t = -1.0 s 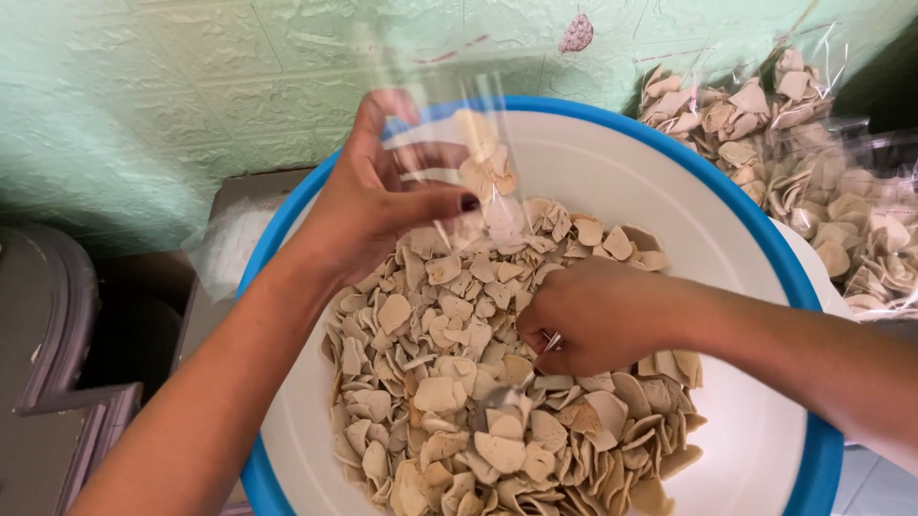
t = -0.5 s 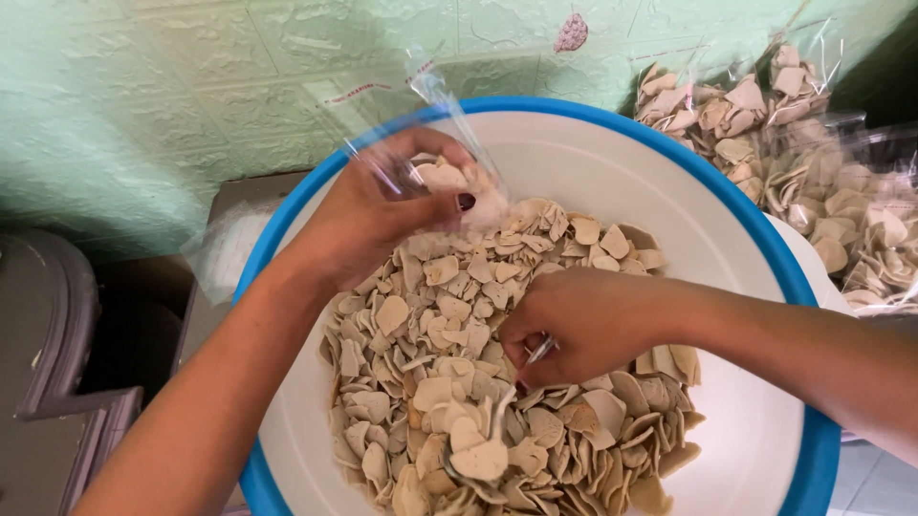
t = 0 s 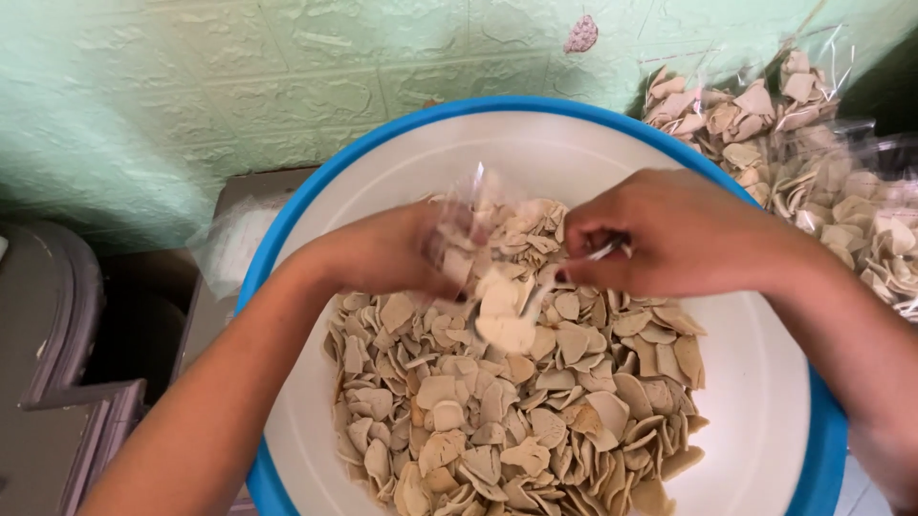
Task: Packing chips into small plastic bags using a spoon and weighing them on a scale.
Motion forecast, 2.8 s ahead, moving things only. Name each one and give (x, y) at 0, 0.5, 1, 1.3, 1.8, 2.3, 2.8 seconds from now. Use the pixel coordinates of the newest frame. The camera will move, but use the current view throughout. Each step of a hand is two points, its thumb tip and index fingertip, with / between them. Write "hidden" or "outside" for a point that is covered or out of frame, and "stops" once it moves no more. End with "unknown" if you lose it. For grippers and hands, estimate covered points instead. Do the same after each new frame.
clear plastic bag with chips: (462, 236) (463, 297) (483, 275) (468, 173) (443, 138) (470, 147) (479, 153)
metal spoon: (545, 291) (574, 232) (514, 229) (607, 59) (563, 161) (540, 304) (512, 318)
spoonful of beige chips: (503, 315) (534, 241) hidden hidden hidden hidden hidden
left hand: (464, 298)/(483, 249) (444, 347)/(501, 311) (477, 316)/(516, 277) (472, 209)/(494, 155) (476, 200)/(478, 137) (487, 217)/(491, 155) (496, 221)/(498, 164)
right hand: (561, 277)/(589, 286) (591, 223)/(629, 233) (550, 216)/(567, 212) (646, 79)/(654, 95) (594, 164)/(604, 169) (553, 282)/(589, 289) (532, 303)/(561, 299)

